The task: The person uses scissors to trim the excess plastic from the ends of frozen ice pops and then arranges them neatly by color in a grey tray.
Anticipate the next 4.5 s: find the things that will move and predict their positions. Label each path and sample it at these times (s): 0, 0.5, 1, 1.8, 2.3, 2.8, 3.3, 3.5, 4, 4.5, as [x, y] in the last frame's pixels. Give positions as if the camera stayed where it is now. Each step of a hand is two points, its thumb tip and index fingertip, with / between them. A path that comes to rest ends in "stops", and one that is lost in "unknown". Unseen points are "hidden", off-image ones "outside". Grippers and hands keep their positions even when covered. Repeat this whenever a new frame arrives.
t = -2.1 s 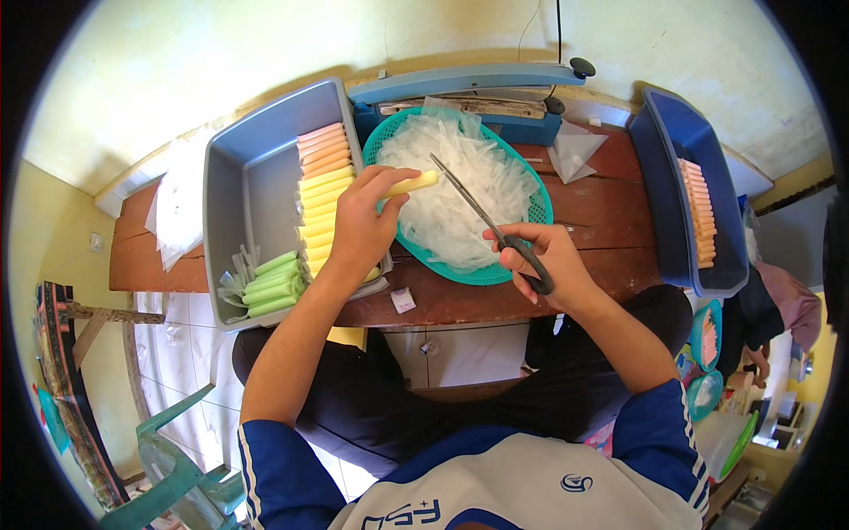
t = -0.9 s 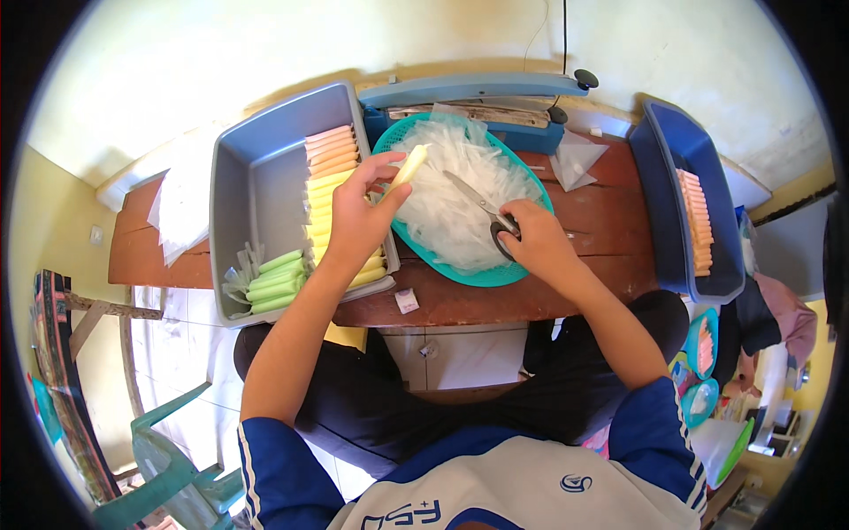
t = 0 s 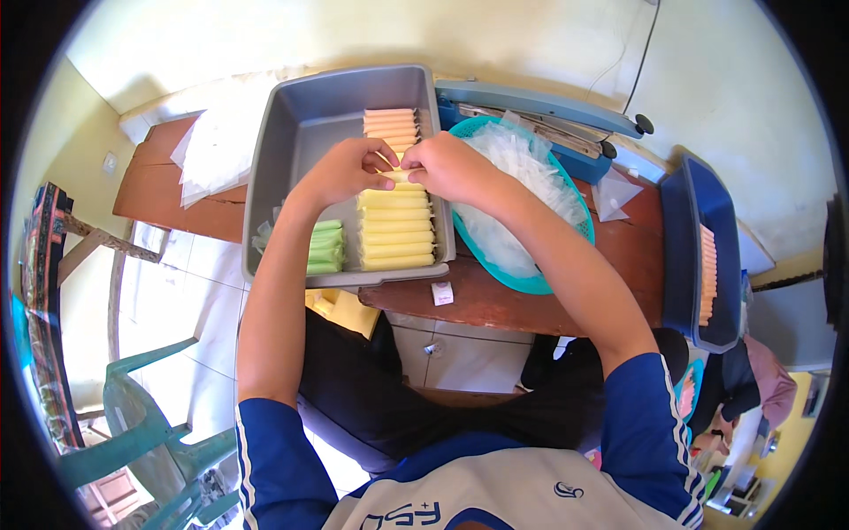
yellow ice pop: [397, 175] [387, 180] [386, 187] [386, 191] [385, 191] [384, 184] [384, 184] [384, 184] [384, 184] hidden
green ice pop: [325, 225] [325, 225] [325, 225] [325, 225] [325, 225] [325, 225] [325, 225] [312, 229] [313, 227] [360, 193]
left hand: [388, 185]/[391, 167] [365, 181]/[370, 177] [356, 189]/[365, 183] [359, 192]/[367, 182] [354, 194]/[358, 183] [284, 242]/[292, 222] [293, 262]/[299, 243] [294, 267]/[298, 247] [297, 244]/[297, 234] [352, 198]/[351, 185]
right hand: [412, 179]/[408, 168] [411, 181]/[406, 174] [417, 183]/[408, 187] [420, 182]/[411, 189] [415, 182]/[409, 184] [384, 186]/[387, 179] [332, 257]/[336, 246] [333, 265]/[338, 250] [335, 246]/[340, 234] [382, 190]/[385, 182]

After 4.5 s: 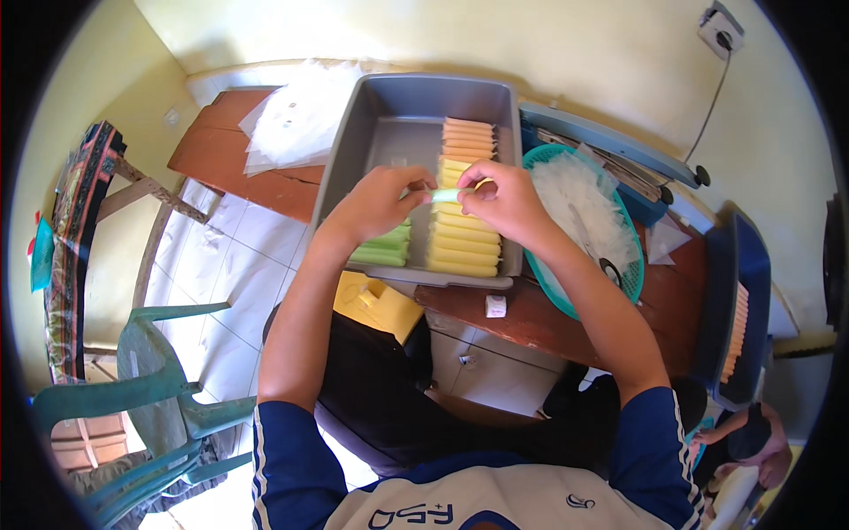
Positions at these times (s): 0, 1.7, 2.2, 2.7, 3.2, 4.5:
black-handled scissors: [596, 252] [603, 243] [630, 272] [614, 287] [611, 282] [607, 283]
green ice pop: [438, 196] [533, 221] [539, 211] [542, 212] [546, 226] hidden
left hand: [431, 199]/[431, 187] [572, 223]/[566, 196] [570, 226]/[569, 197] [574, 228]/[572, 196] [577, 243]/[581, 213] unknown
right hand: [460, 198]/[463, 190] [605, 272]/[613, 242] [643, 296]/[618, 284] [625, 313]/[599, 301] [620, 306]/[599, 297] [609, 306]/[597, 298]

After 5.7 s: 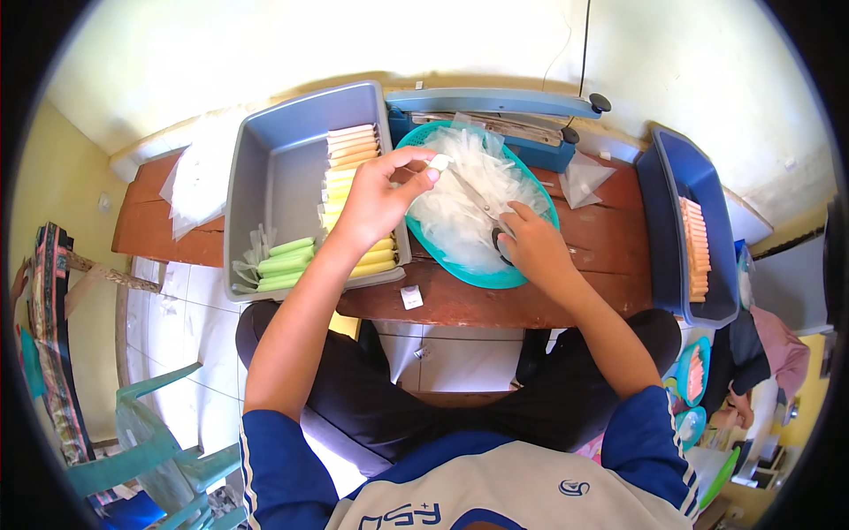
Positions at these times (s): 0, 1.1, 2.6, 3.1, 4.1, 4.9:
green ice pop: [427, 170] [337, 186] [301, 210] [297, 214] hidden [290, 212]
green ice pop: hidden [293, 247] [293, 247] [293, 247] [292, 244] [366, 174]
left hand: [436, 178]/[434, 164] [315, 188]/[315, 178] [279, 211]/[282, 213] [278, 214]/[282, 213] [283, 252]/[289, 240] [363, 167]/[365, 158]
right hand: [502, 238]/[504, 217] [361, 187]/[360, 177] [315, 198]/[306, 200] [312, 202]/[308, 204] [311, 238]/[306, 232] [386, 194]/[387, 174]

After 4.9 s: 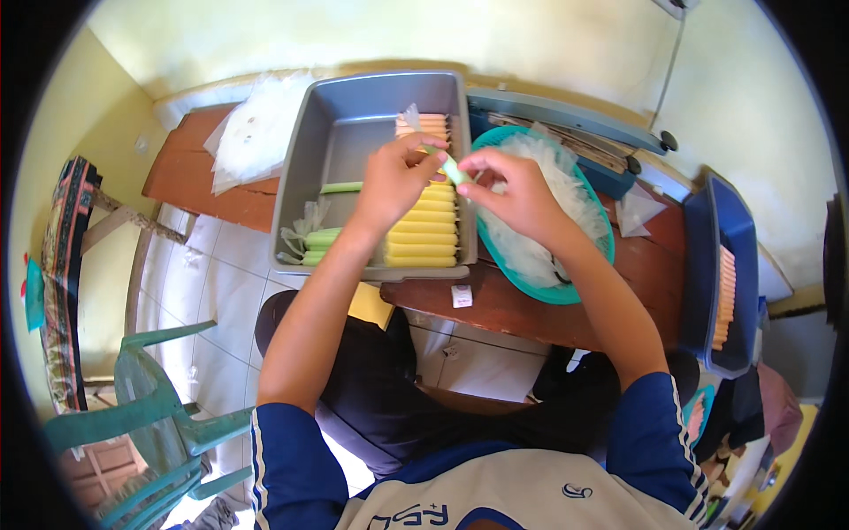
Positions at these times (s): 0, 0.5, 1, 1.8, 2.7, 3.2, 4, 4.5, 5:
green ice pop: [448, 166] [521, 226] [500, 235] [501, 172] [507, 197] [503, 202] [502, 201] [500, 201] [505, 196]
left hand: [441, 157]/[443, 149] [518, 215]/[529, 183] [506, 226]/[499, 192] [503, 187]/[499, 159] [509, 209]/[520, 179] [505, 212]/[519, 186] [504, 211]/[517, 189] [503, 215]/[514, 187] [503, 208]/[500, 185]
right hand: [462, 189]/[465, 170] [561, 256]/[566, 241] [564, 255]/[567, 224] [558, 264]/[546, 259] [554, 252]/[540, 252] [550, 254]/[538, 252] [550, 255]/[539, 255] [558, 246]/[557, 241] [562, 252]/[568, 233]

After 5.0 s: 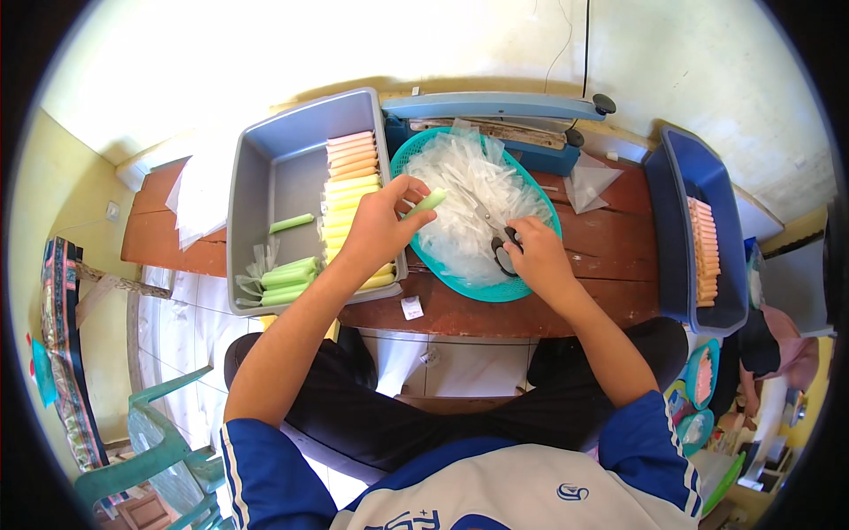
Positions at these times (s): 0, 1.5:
green ice pop: [423, 205] [308, 219]
left hand: [430, 216]/[423, 193] [276, 223]/[282, 212]
right hand: [507, 245]/[511, 224] [321, 210]/[322, 199]

